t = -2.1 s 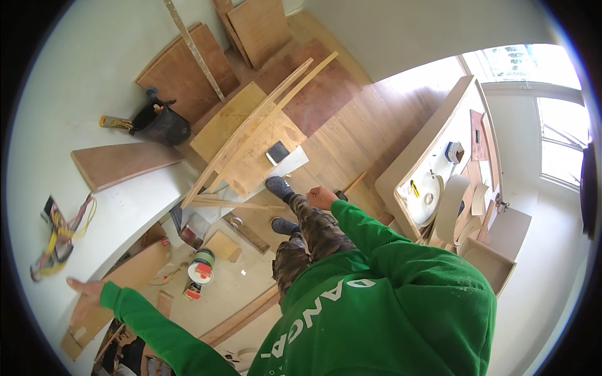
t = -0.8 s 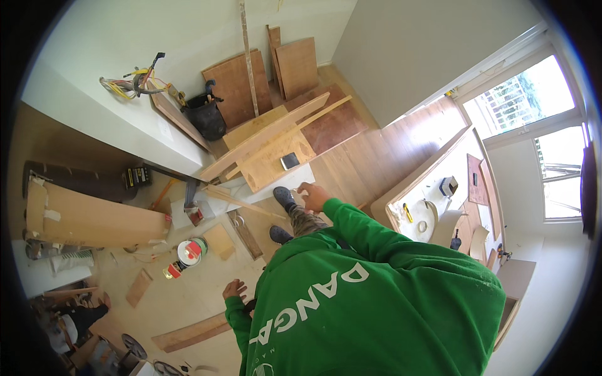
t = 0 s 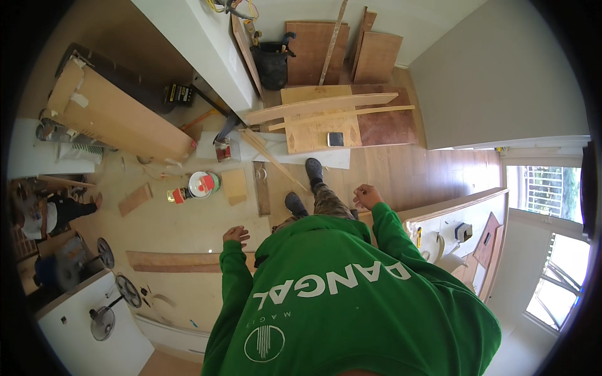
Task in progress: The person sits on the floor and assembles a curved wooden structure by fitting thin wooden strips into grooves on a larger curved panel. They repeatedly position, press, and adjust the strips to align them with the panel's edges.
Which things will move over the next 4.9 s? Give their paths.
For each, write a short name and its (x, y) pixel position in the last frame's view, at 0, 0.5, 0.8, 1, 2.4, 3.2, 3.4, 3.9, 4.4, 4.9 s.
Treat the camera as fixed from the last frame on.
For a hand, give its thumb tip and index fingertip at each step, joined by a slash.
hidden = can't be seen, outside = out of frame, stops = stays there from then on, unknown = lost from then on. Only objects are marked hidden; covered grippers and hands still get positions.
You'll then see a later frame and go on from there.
left hand: (241, 226)/(243, 227) (255, 245)/(255, 245) (249, 234)/(250, 235) (245, 228)/(246, 230) (252, 238)/(253, 239) (278, 201)/(280, 204) (280, 165)/(282, 167) (261, 125)/(264, 130) (263, 125)/(267, 127) (267, 125)/(269, 125)
right hand: (355, 192)/(354, 193) (365, 220)/(365, 221) (361, 204)/(360, 206) (360, 197)/(359, 201) (360, 206)/(360, 209) (324, 161)/(325, 162) (306, 139)/(305, 139) (283, 134)/(281, 124) (285, 135)/(282, 123) (287, 134)/(286, 127)

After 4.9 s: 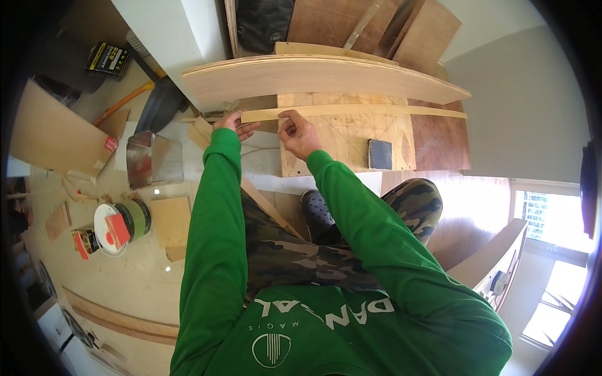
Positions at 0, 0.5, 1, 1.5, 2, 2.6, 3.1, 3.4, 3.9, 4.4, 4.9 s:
left hand: (238, 110)/(242, 113) (238, 111)/(244, 113) (238, 111)/(244, 113) (239, 111)/(246, 113) (240, 111)/(245, 114) (245, 111)/(247, 112) (238, 115)/(239, 114) (231, 116)/(231, 116) (251, 155)/(241, 149) (259, 167)/(238, 151) (251, 156)/(237, 157)
right hand: (279, 133)/(279, 118) (276, 135)/(272, 122) (278, 114)/(276, 112) (274, 117)/(276, 115) (280, 110)/(284, 107) (284, 113)/(289, 121) (241, 100)/(251, 102) (264, 115)/(271, 111) (318, 141)/(329, 135) (302, 149)/(310, 143) (300, 164)/(316, 155)

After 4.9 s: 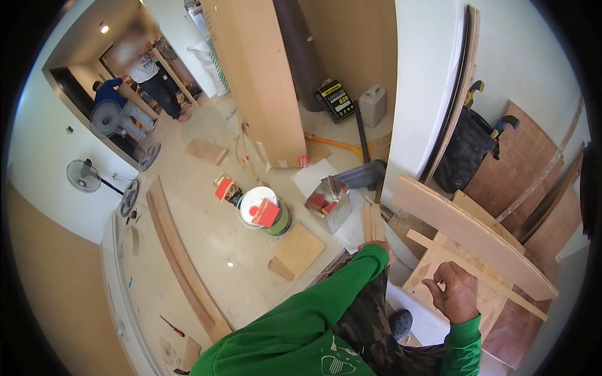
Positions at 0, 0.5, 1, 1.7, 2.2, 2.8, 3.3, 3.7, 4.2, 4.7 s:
right hand: (428, 283)/(441, 283) (424, 279)/(436, 278) (424, 280)/(437, 285) (422, 280)/(433, 277) (418, 281)/(426, 278) (414, 282)/(424, 281) (424, 283)/(425, 272) (426, 284)/(424, 273) (418, 280)/(422, 276) (419, 280)/(422, 276)

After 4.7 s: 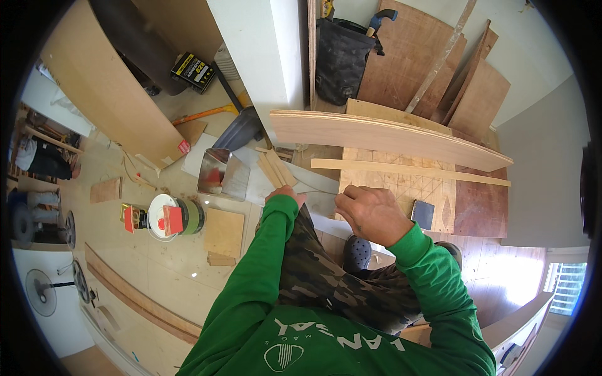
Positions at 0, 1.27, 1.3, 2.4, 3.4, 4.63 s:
right hand: (341, 211)/(344, 205) (335, 215)/(347, 210) (334, 215)/(347, 210) (340, 217)/(343, 210) (344, 211)/(350, 208) (343, 213)/(355, 211)

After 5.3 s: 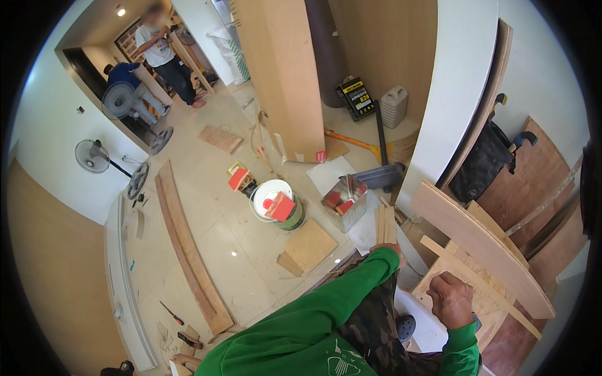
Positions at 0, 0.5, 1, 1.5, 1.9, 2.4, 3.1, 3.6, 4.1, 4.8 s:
right hand: (433, 292)/(435, 293) (434, 288)/(435, 289) (434, 287)/(433, 281) (431, 290)/(436, 291) stops

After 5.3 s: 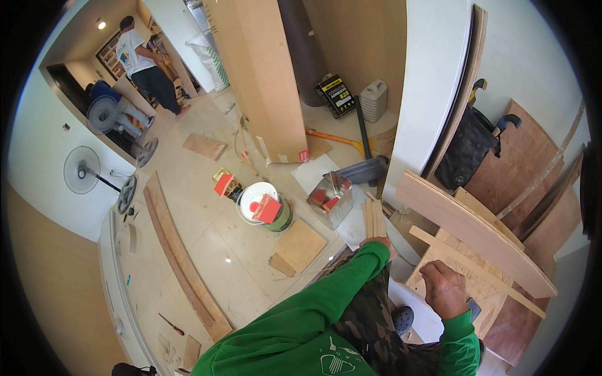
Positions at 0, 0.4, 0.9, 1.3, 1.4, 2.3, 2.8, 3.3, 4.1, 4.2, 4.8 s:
left hand: (393, 254)/(382, 248) (391, 254)/(378, 246) (388, 253)/(374, 245) (387, 253)/(373, 245) (388, 252)/(374, 244) (382, 249)/(370, 243) stops
right hand: (425, 277)/(426, 274) (417, 281)/(425, 281) (417, 285)/(419, 279) (413, 287)/(417, 281) (411, 287)/(417, 284) (411, 281)/(415, 273) (408, 279)/(407, 269) stops

